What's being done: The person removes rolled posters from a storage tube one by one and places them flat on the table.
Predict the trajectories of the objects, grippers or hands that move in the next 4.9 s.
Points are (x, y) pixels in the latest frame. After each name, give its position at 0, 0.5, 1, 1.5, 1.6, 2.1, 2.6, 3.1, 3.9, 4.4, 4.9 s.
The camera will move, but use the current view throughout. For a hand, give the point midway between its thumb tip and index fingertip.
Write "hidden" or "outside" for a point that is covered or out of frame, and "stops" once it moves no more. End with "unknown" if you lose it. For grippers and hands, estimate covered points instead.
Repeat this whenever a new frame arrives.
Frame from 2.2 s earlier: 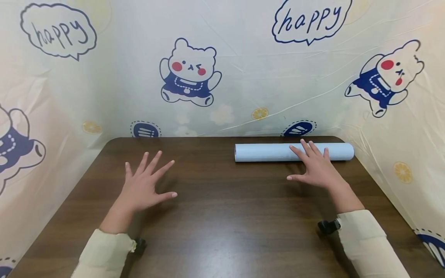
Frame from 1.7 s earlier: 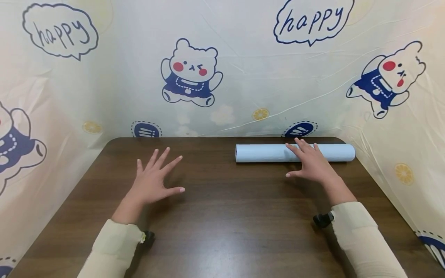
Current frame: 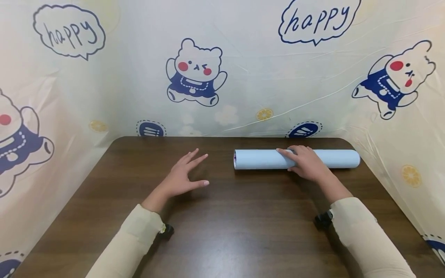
light blue storage tube: (296, 159) (290, 162) (288, 163) (289, 162) (291, 162) (296, 163) (298, 164) (301, 164) (302, 165) (303, 167) (306, 167)
racing driver poster: hidden (227, 167) (222, 169) (222, 168) (223, 168) (222, 169) (219, 168) (217, 166) (214, 170) (212, 173) (204, 174)
left hand: (201, 169) (206, 166) (216, 167) (217, 165) (217, 164) (212, 162) (203, 160) (196, 160) (211, 169) (207, 174) (193, 175)
right hand: (277, 160) (272, 165) (270, 166) (272, 166) (273, 166) (277, 167) (280, 168) (282, 168) (280, 169) (282, 170) (284, 171)

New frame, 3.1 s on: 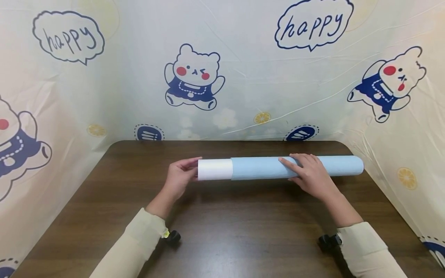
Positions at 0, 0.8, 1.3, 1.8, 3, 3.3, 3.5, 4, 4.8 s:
racing driver poster: (215, 169) (212, 173) (210, 176) (202, 177) (189, 181) (189, 181) (188, 180) (186, 178) (179, 179)
left hand: (195, 163) (209, 172) (205, 177) (192, 178) (201, 180) (200, 180) (197, 180) (189, 177) (201, 178)
right hand: (279, 170) (278, 171) (280, 173) (281, 174) (270, 176) (272, 177) (274, 177) (279, 176) (271, 177)

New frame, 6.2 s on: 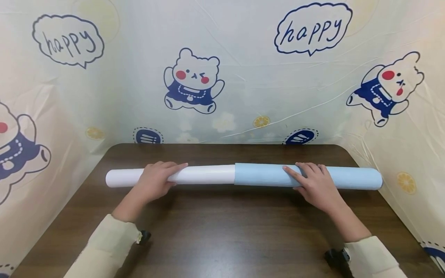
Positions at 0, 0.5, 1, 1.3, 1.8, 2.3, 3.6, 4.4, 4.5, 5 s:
light blue storage tube: (308, 176) (312, 176) (322, 182) (334, 186) (350, 188) (360, 193) (369, 192) (370, 191) (372, 191) (374, 190)
racing driver poster: (171, 175) (159, 177) (158, 178) (160, 178) (159, 179) hidden (160, 182) stops
left hand: (174, 174) (159, 174) stops
right hand: (284, 179) (289, 176) (296, 175) (305, 175) (320, 172) (329, 173) (340, 174) (344, 175) stops

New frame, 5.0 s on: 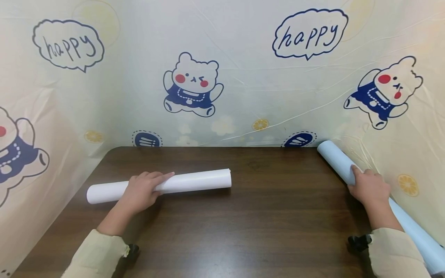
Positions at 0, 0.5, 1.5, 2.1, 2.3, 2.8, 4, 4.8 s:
racing driver poster: (160, 185) (168, 185) (196, 183) (207, 184) (209, 184) (211, 179) (211, 175) (231, 191)
left hand: (160, 183) (167, 183) (193, 183) (205, 182) (206, 181) (205, 176) (197, 172) (218, 184)
right hand: (346, 178) (332, 173) (274, 176) (244, 199) (242, 203) (246, 197) (228, 204) (232, 189)

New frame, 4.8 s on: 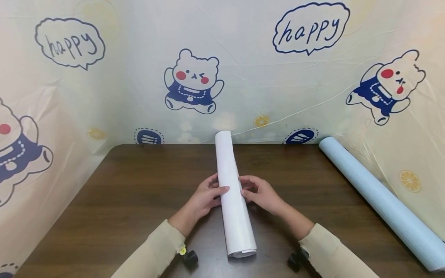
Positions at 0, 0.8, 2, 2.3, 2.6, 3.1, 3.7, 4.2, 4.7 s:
left hand: (219, 181) (228, 180) (214, 183) (209, 185) (200, 184) (192, 185) (183, 186) (175, 187) (171, 189)
right hand: (233, 185) (233, 184) (231, 195) (236, 196) (241, 192) (241, 192) (249, 189) (256, 189) (270, 190)

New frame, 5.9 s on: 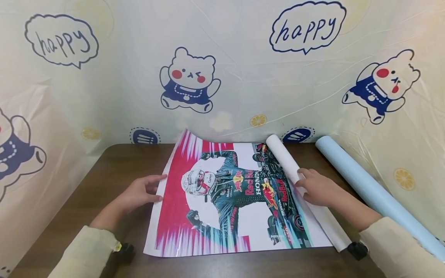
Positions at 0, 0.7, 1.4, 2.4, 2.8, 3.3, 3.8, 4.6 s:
racing driver poster: (238, 194) (245, 193) (252, 192) (253, 188) (249, 190) (252, 186) (254, 185) (246, 185)
left hand: (159, 187) (156, 189) (158, 198) (149, 194) (146, 198) (145, 204) (144, 198) (145, 204)
right hand: (293, 193) (311, 191) (325, 186) (337, 188) (337, 192) (335, 191) (345, 184) (333, 195)

